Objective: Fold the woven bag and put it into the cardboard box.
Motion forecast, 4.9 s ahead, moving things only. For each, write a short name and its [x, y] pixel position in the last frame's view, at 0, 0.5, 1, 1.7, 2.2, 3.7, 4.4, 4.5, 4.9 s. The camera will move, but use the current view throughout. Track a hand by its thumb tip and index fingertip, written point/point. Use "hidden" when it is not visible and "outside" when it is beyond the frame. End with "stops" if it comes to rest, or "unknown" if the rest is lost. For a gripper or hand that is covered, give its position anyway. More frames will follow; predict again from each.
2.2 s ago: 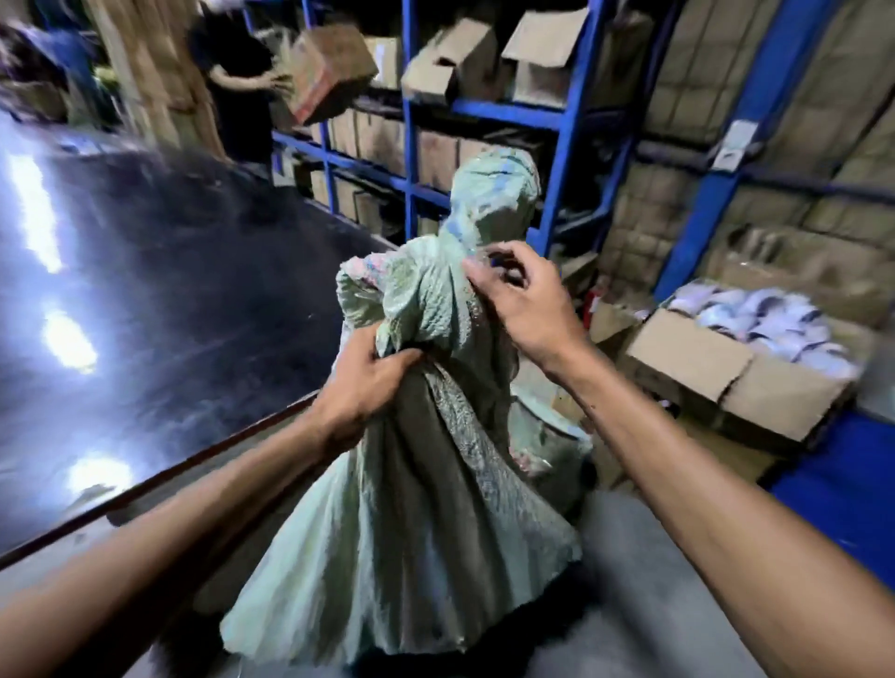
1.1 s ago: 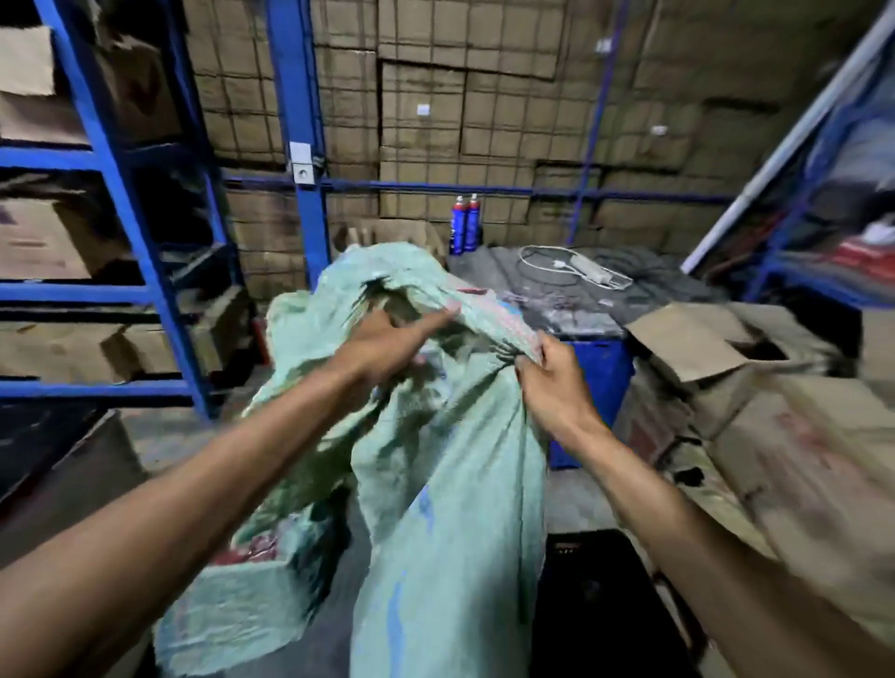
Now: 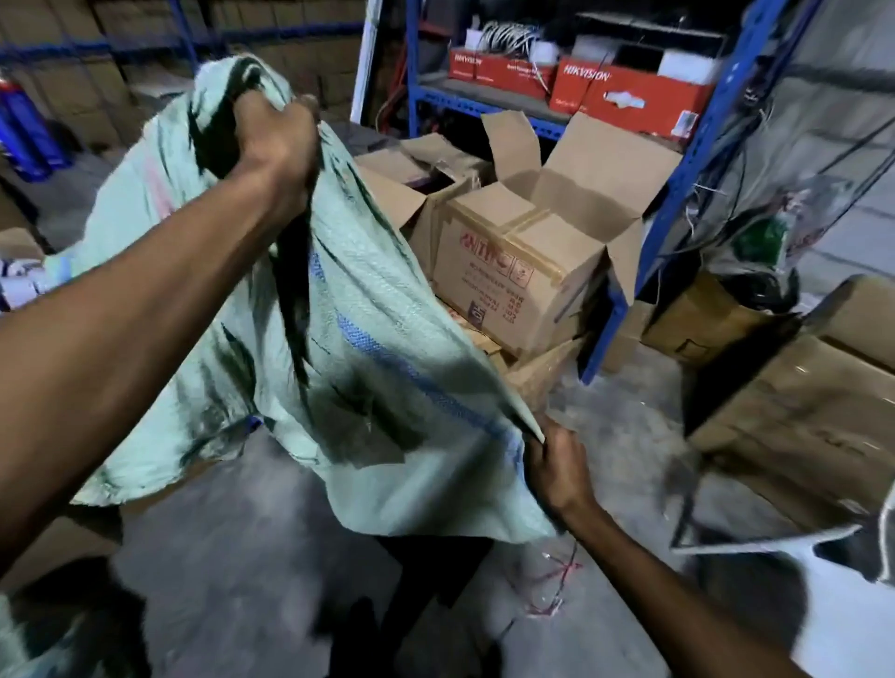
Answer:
green woven bag: [329, 335] [446, 433] [502, 440] [478, 409] [449, 387] [429, 336] [430, 253] [436, 265] [426, 215]
right hand: [536, 432]/[521, 429] [593, 390]/[601, 390] [673, 409]/[663, 387] [524, 379]/[558, 365] [503, 331]/[511, 311] [523, 277]/[523, 276] [516, 120]/[510, 131] [504, 124]/[515, 124] [553, 93]/[569, 102]

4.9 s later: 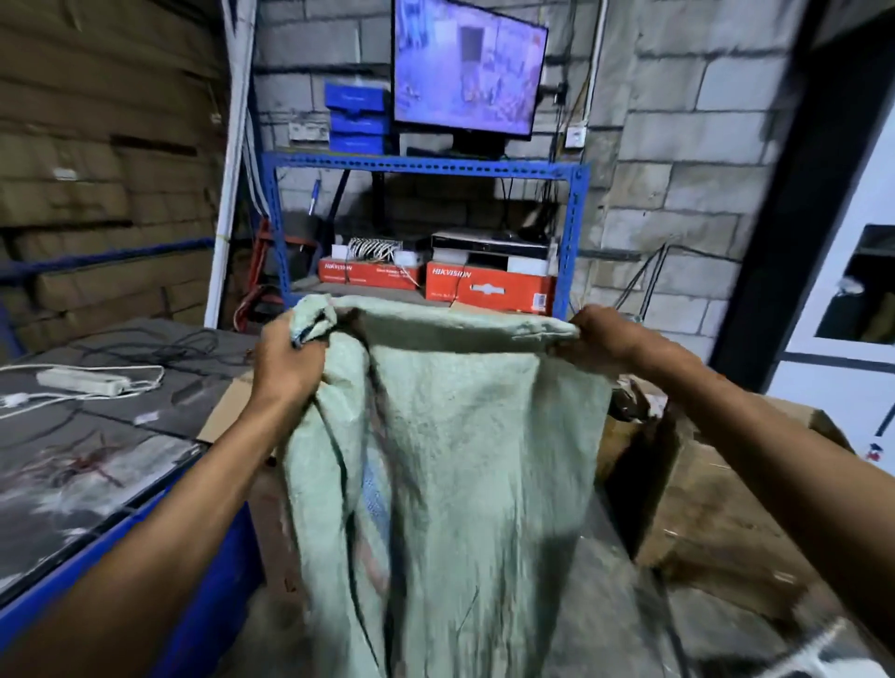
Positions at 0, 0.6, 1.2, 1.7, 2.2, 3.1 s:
green woven bag: [447, 482] [414, 442] [420, 397] [491, 453] [469, 475] [442, 388]
left hand: [319, 336]/[337, 317] [423, 268]/[397, 254] [423, 358]/[411, 345] [439, 398]/[422, 385] [393, 338]/[368, 324] [428, 415]/[415, 385]
right hand: [549, 349]/[558, 351] [449, 381]/[480, 295] [432, 370]/[458, 309] [491, 368]/[499, 334] [440, 368]/[466, 270] [451, 357]/[448, 344]

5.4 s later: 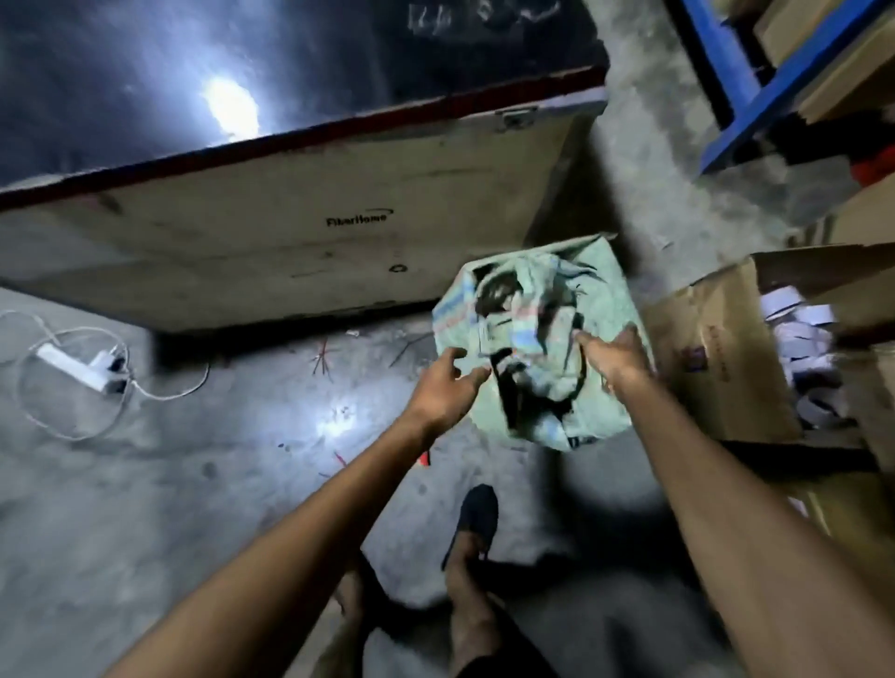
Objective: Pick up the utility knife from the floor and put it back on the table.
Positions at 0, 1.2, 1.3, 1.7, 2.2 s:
red utility knife: [424, 457] [374, 433] [359, 427] outside outside
left hand: [492, 363]/[472, 355] [318, 473]/[308, 445] [300, 457]/[290, 426] outside outside
right hand: [572, 334]/[613, 329] [396, 443]/[405, 437] [384, 434]/[396, 430] [199, 383]/[155, 368] [28, 24]/[69, 15]

